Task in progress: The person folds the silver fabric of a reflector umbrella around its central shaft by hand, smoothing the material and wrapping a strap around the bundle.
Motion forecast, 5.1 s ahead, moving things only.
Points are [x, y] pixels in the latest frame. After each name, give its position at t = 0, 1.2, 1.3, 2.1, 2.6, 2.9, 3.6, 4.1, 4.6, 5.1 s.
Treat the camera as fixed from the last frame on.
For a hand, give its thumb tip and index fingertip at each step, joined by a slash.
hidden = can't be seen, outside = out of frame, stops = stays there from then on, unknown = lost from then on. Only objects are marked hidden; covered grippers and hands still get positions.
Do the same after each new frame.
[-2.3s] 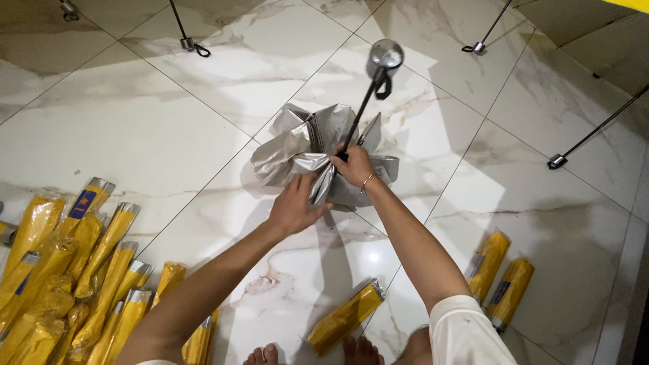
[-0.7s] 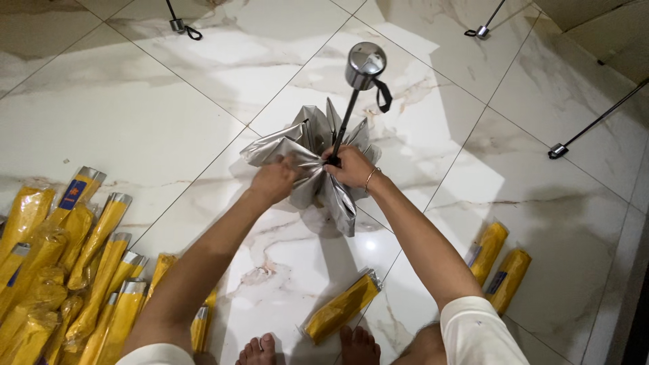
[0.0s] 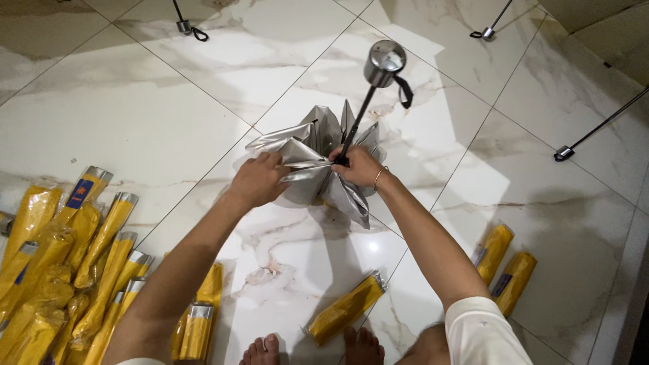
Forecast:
silver and yellow folding umbrella: [324, 162] [332, 160] [335, 160] [331, 159] [332, 158] [334, 157] [334, 155] [338, 148] [337, 149] [338, 173]
left hand: [287, 185]/[288, 171] [289, 181]/[294, 174] [277, 182]/[282, 171] [298, 186]/[302, 170] [293, 184]/[292, 176] [304, 187]/[300, 191] [334, 212]/[343, 191] [340, 204]/[327, 196] [317, 201]/[320, 200] [297, 159]/[298, 145]
right hand: [335, 168]/[332, 161] [344, 164]/[341, 157] [350, 162]/[347, 155] [344, 163]/[342, 157] [343, 164]/[341, 157] [345, 161]/[343, 155] [341, 155]/[340, 151] [344, 150]/[345, 147] [346, 149]/[347, 145] [350, 176]/[345, 173]

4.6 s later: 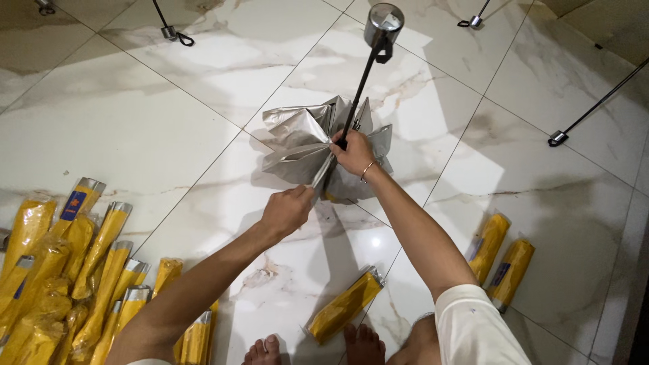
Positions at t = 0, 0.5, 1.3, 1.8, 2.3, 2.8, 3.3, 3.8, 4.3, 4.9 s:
silver and yellow folding umbrella: [323, 147] [326, 171] [323, 168] [324, 170] [322, 169] [326, 171] [324, 168] [325, 168] [330, 175] [334, 166]
left hand: [306, 200]/[309, 199] [283, 159]/[284, 145] [310, 164]/[309, 156] [306, 185]/[311, 171] [279, 181]/[285, 179] [309, 181]/[321, 172] [310, 176]/[316, 160] [308, 211]/[316, 196] [331, 182]/[333, 166] [336, 178]/[334, 160]
right hand: [333, 147]/[334, 142] [338, 174]/[333, 170] [325, 173]/[327, 167] [325, 169]/[326, 167] [330, 168]/[329, 164] [331, 169]/[326, 161] [326, 166]/[325, 163] [328, 167]/[331, 163] [331, 179]/[328, 172] [336, 172]/[335, 159]

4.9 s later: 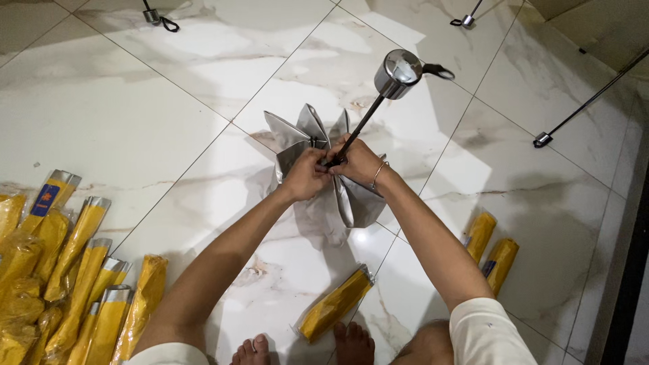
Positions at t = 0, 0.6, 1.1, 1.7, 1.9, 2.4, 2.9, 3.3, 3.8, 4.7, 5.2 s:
left hand: [331, 177]/[329, 158] [304, 166]/[312, 154] [310, 177]/[319, 161] [271, 196]/[279, 182] [287, 191]/[298, 167] [289, 189]/[320, 169] [295, 197]/[315, 164] [300, 194]/[318, 162] [287, 193]/[297, 180] [275, 158]/[285, 152] [251, 155]/[254, 148]
right hand: [331, 171]/[330, 158] [331, 173]/[323, 152] [328, 173]/[321, 159] [332, 174]/[331, 166] [327, 175]/[318, 161] [324, 175]/[313, 158] [328, 172]/[316, 150] [330, 174]/[323, 161] [332, 171]/[328, 162] [327, 177]/[321, 168] [339, 162]/[337, 153]

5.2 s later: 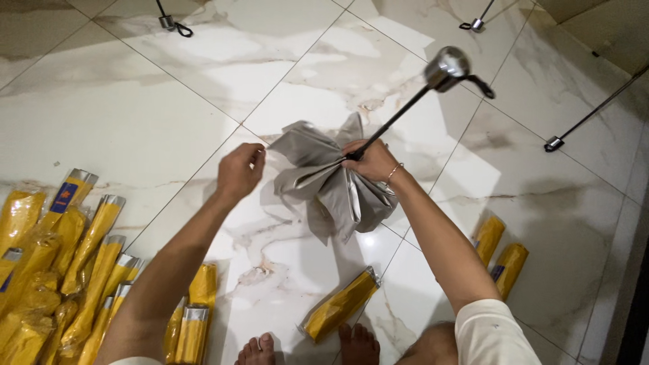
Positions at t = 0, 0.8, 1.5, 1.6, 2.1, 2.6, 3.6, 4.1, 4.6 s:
silver and yellow folding umbrella: [336, 167] [352, 91] [312, 76] [307, 76] [289, 69] [297, 91] [338, 211] [332, 221] [345, 230]
left hand: [261, 155]/[263, 149] [337, 179]/[337, 176] [350, 89]/[345, 108] [338, 93]/[335, 110] [310, 104]/[307, 105] [284, 138]/[291, 126] [297, 205]/[289, 205] [292, 216]/[288, 215] [300, 230]/[294, 232]
right hand: [346, 164]/[344, 155] [370, 99]/[379, 94] [327, 96]/[339, 93] [318, 100]/[330, 96] [293, 144]/[291, 123] [313, 110]/[327, 64] [348, 164]/[349, 158] [361, 200]/[380, 191] [380, 124]/[384, 145]

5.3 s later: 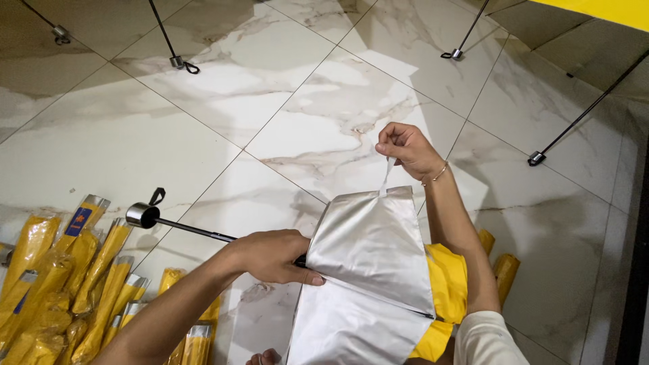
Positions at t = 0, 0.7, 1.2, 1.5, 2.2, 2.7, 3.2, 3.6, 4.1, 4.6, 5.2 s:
silver and yellow folding umbrella: [360, 279] [332, 233] [322, 212] [322, 206] [296, 159] [301, 161] [303, 182] [319, 194] [322, 202] [324, 205] [329, 203]
left hand: [319, 280]/[305, 273] [292, 241]/[280, 229] [278, 222]/[276, 209] [281, 211]/[273, 199] [265, 171]/[249, 170] [278, 179]/[269, 172] [300, 211]/[279, 195] [311, 211]/[284, 200] [307, 213]/[281, 203] [306, 216]/[284, 209] [305, 214]/[284, 201]
right hand: [375, 147]/[380, 144] [367, 159]/[361, 150] [355, 133]/[346, 127] [329, 135]/[326, 132] [319, 211]/[313, 219] [316, 157]/[312, 174] [323, 137]/[313, 150] [334, 136]/[325, 147] [331, 139]/[331, 155] [347, 166]/[333, 158] [339, 164]/[335, 156]

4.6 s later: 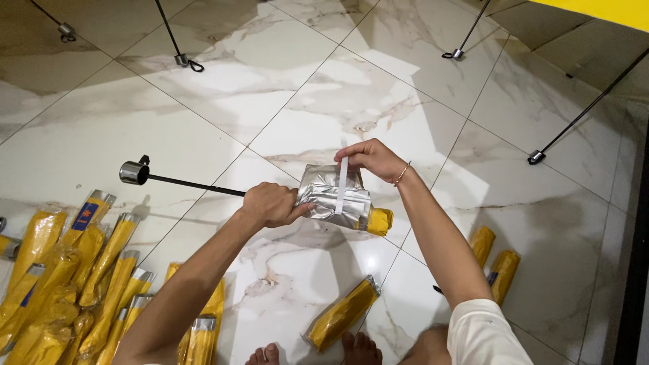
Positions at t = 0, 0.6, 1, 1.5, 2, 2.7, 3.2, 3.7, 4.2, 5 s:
silver and yellow folding umbrella: [329, 200] [333, 197] [323, 182] [304, 147] [298, 144] [308, 145] [306, 145] [314, 155] [312, 143] [310, 150]
left hand: [312, 209]/[289, 203] [311, 207]/[289, 195] [303, 188]/[281, 181] [288, 155]/[264, 158] [279, 147]/[261, 139] [294, 165]/[280, 148] [292, 161]/[280, 145] [300, 175]/[293, 165] [310, 164]/[310, 153] [300, 169]/[305, 146]
right hand: [350, 161]/[337, 153] [343, 160]/[338, 152] [337, 169]/[332, 164] [319, 171]/[316, 168] [314, 170]/[310, 174] [317, 151]/[315, 161] [321, 149]/[320, 158] [326, 148]/[327, 159] [314, 150]/[314, 160] [315, 170]/[310, 175]

